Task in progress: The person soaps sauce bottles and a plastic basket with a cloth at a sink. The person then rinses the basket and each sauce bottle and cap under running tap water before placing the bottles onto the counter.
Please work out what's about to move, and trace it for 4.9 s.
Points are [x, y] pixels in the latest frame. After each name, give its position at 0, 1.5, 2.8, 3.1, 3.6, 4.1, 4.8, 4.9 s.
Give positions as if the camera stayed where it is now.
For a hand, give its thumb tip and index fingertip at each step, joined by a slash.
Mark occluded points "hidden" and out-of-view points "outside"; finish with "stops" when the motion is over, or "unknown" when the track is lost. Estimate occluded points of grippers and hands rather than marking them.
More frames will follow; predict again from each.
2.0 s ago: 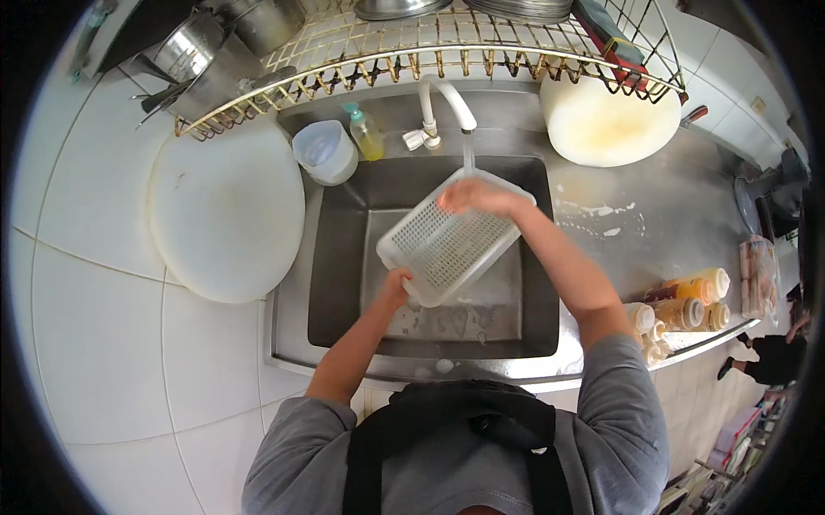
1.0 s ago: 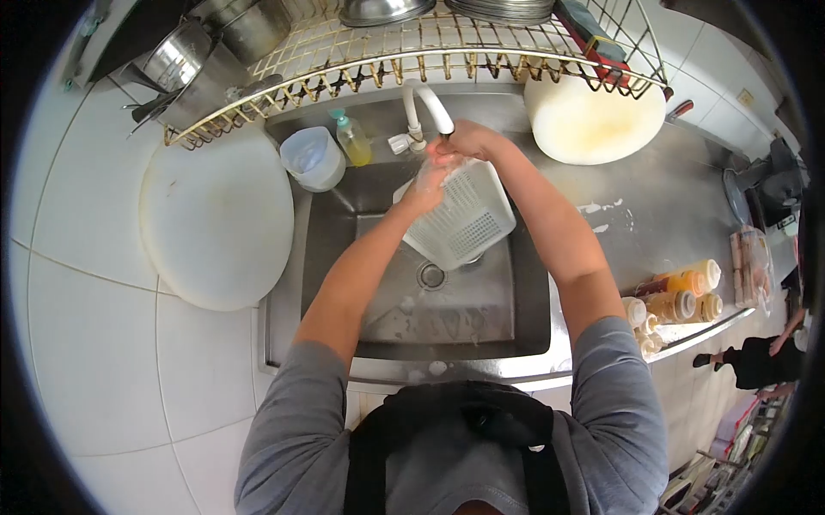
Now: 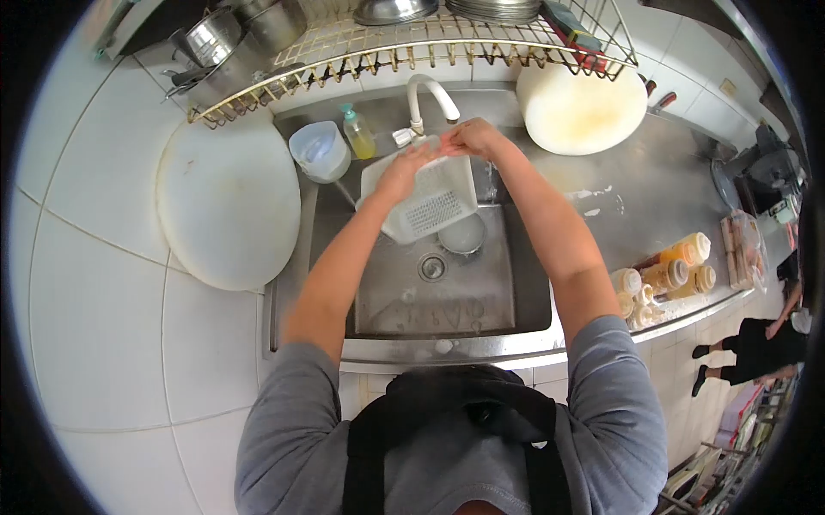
white perforated plastic basket: [421, 193] [768, 249] [702, 257] stops
yellowish squeeze bottle of dark sauce: [615, 308] [615, 308] [460, 165] [457, 167] [457, 169] [464, 177] [506, 204] [510, 205]
translucent nozzle cap: hidden [633, 306] [450, 132] [448, 132] [453, 137] [457, 145] [502, 175] [504, 180]
left hand: [408, 175]/[439, 154] [612, 336]/[636, 296] [459, 126]/[435, 115] [446, 130]/[437, 121] [397, 132]/[395, 130] [445, 143]/[439, 144] [523, 177]/[513, 160] [521, 175]/[498, 166]
right hand: [453, 135]/[443, 138] [751, 316]/[748, 306] [530, 185]/[528, 166] [451, 174]/[470, 159] [447, 175]/[464, 165] [454, 186]/[479, 175] [494, 222]/[514, 208] [497, 223]/[519, 209]

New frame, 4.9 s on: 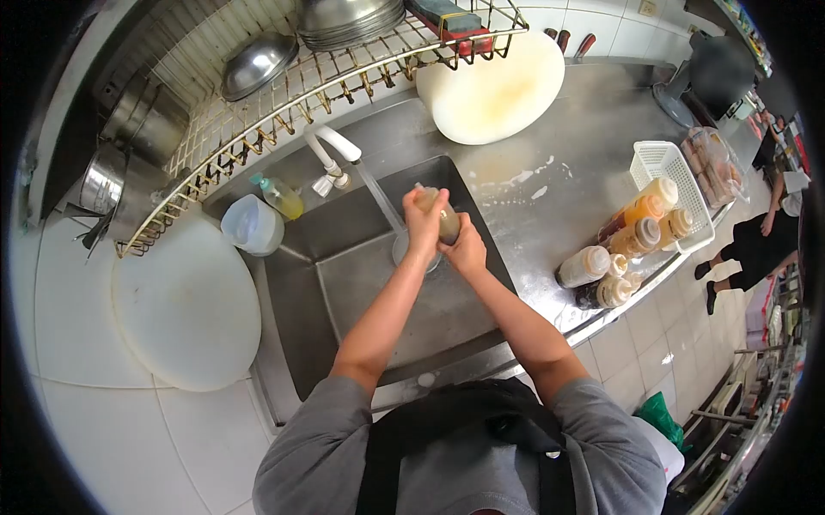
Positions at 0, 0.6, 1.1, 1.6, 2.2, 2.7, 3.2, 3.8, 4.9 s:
yellowish squeeze bottle of dark sauce: [445, 223] [441, 233] [463, 249] [471, 256] [466, 275] [463, 294] [492, 291] [719, 196] hidden
translucent nozzle cap: [428, 201] [423, 199] [377, 192] [386, 198] [446, 248] [454, 232] [470, 233] [731, 176] hidden
clear labelled squeeze bottle: [581, 268] [581, 268] [581, 268] [581, 268] [581, 268] [581, 268] [581, 268] [582, 267] [380, 200]
clear nozzle cap: [598, 260] [598, 260] [598, 260] [598, 260] [598, 260] [598, 260] [598, 260] [600, 258] [358, 173]
left hand: [442, 191]/[420, 187] [449, 198]/[438, 181] [361, 182]/[379, 179] [370, 192]/[384, 197] [451, 253]/[453, 236] [445, 228]/[452, 223] [493, 228]/[499, 224] [588, 291]/[607, 248] [356, 173]/[349, 163]
right hand: [437, 246]/[455, 223] [426, 257]/[440, 230] [451, 262]/[474, 237] [456, 272]/[478, 247] [463, 291]/[478, 261] [453, 315]/[444, 287] [478, 317]/[482, 274] [714, 191]/[726, 194] [398, 204]/[405, 192]

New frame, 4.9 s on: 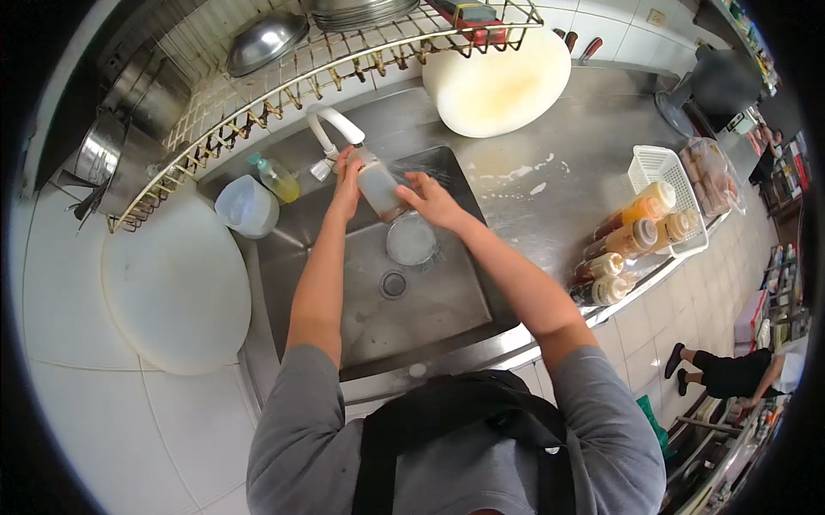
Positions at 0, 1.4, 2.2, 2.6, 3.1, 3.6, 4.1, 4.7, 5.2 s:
clear labelled squeeze bottle: [379, 187] [437, 239] [460, 203] [463, 216] [463, 220] [468, 222] [465, 228] [466, 249] [486, 265]
clear nozzle cap: [358, 157] [425, 195] [444, 187] [388, 182] [375, 180] [366, 183] [372, 191] [431, 234] [475, 232]
left hand: [357, 157]/[350, 147] [439, 200]/[432, 159] [408, 191]/[417, 184] [376, 171]/[394, 172] [365, 171]/[378, 168] [352, 178]/[371, 173] [358, 185]/[375, 177] [437, 248]/[428, 219] [494, 230]/[491, 210]
right hand: [398, 190]/[405, 179] [426, 234]/[416, 230] [454, 224]/[476, 196] [461, 238]/[476, 207] [455, 240]/[476, 213] [455, 243]/[478, 215] [453, 249]/[477, 220] [457, 271]/[474, 234] [479, 284]/[484, 248]

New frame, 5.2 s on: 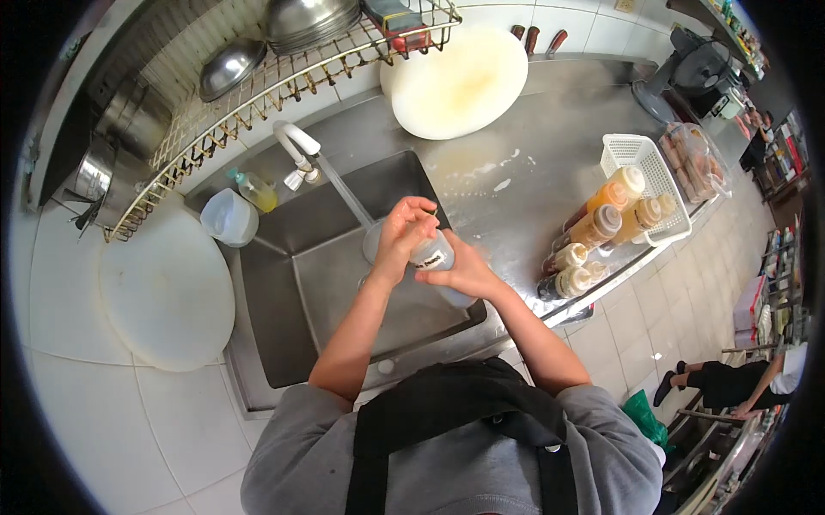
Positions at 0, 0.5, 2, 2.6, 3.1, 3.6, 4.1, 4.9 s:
clear labelled squeeze bottle: [437, 260] [444, 225] [455, 285] [431, 252] [367, 220] [359, 184] [619, 181] [668, 224]
clear nozzle cap: [415, 228] [427, 201] [423, 226] [411, 204] [345, 187] [335, 156] [620, 145] [674, 215]
squeeze bottle of black sauce: [565, 285] [565, 285] [565, 285] [565, 285] [565, 285] [565, 285] [565, 285] [546, 303]
left hand: [431, 225]/[432, 206] [451, 192]/[441, 184] [418, 249]/[448, 223] [421, 201]/[425, 191] [342, 184]/[338, 172] [332, 146]/[331, 143] [562, 193]/[552, 154] [560, 318]/[567, 289]
right hand: [422, 278]/[431, 244] [434, 243]/[460, 200] [479, 262]/[414, 274] [416, 255]/[415, 226] [370, 209]/[384, 206] [434, 241]/[438, 223] [599, 205]/[634, 168] [674, 203]/[682, 214]

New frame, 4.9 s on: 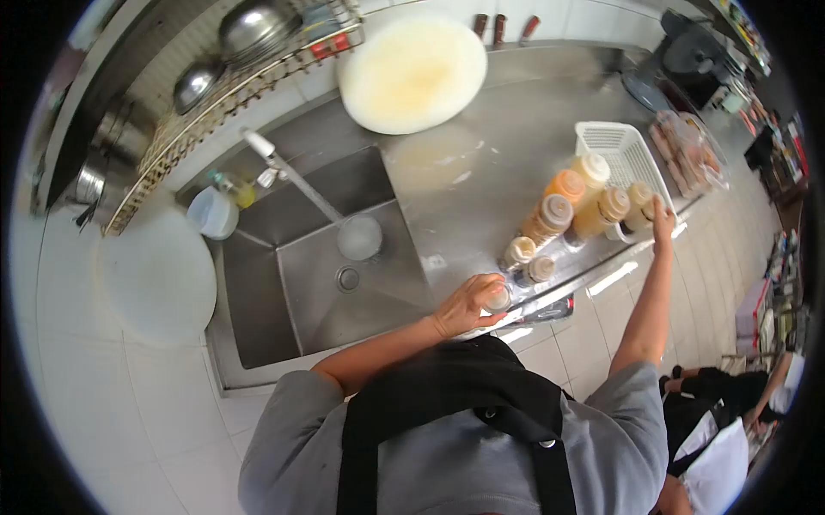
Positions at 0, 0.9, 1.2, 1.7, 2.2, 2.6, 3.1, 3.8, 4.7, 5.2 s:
squeeze bottle of black sauce: [492, 300] [305, 183] [299, 184] [304, 182] [453, 187] [701, 170] [656, 201] [652, 195] stops
small squeeze bottle of red sauce: [517, 255] [517, 255] [517, 255] [517, 255] [517, 255] [517, 255] [493, 250] [309, 180] [293, 177] [411, 187]
left hand: [501, 317]/[504, 287] [286, 160]/[266, 151] [278, 160]/[260, 147] [280, 162]/[262, 154] [460, 190]/[437, 127] [508, 281]/[522, 235] [507, 260]/[487, 225] [300, 168]/[270, 159] [268, 151]/[263, 145] [396, 151]/[390, 126]
right hand: [655, 195]/[667, 209] [584, 170]/[609, 142] [569, 181]/[587, 152] [522, 190]/[528, 163] [436, 222]/[479, 168] [688, 157]/[717, 160] [652, 184]/[659, 188] [696, 155]/[710, 138] [587, 183]/[594, 151] [459, 205]/[472, 160]

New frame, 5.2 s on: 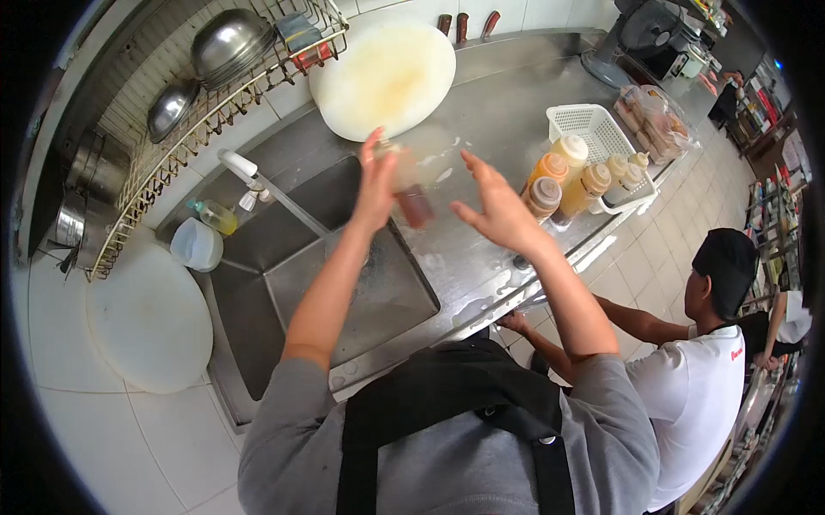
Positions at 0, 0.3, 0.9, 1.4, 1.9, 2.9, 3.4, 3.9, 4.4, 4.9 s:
small squeeze bottle of red sauce: [406, 188] [540, 111] [601, 156] hidden hidden hidden hidden hidden hidden hidden
tall squeeze bottle of brown sauce: [538, 203] [538, 203] [534, 210] [332, 205] [291, 202] [289, 200] [313, 219] [342, 235] [349, 225] [342, 209]
left hand: [389, 154]/[379, 130] [502, 154]/[479, 115] [544, 225]/[536, 181] [309, 182]/[283, 179] [254, 172]/[243, 166] [254, 165]/[243, 161] [278, 179]/[273, 171] [321, 203]/[319, 177] [315, 206]/[296, 189] [313, 196]/[307, 182]
right hand: [459, 198]/[467, 153] [521, 128]/[541, 106] [592, 149]/[599, 139] [519, 110]/[515, 89] [313, 197]/[322, 195] [305, 195]/[295, 217] [307, 199]/[304, 212] [318, 241]/[321, 226] [330, 241]/[344, 214] [327, 234]/[342, 202]

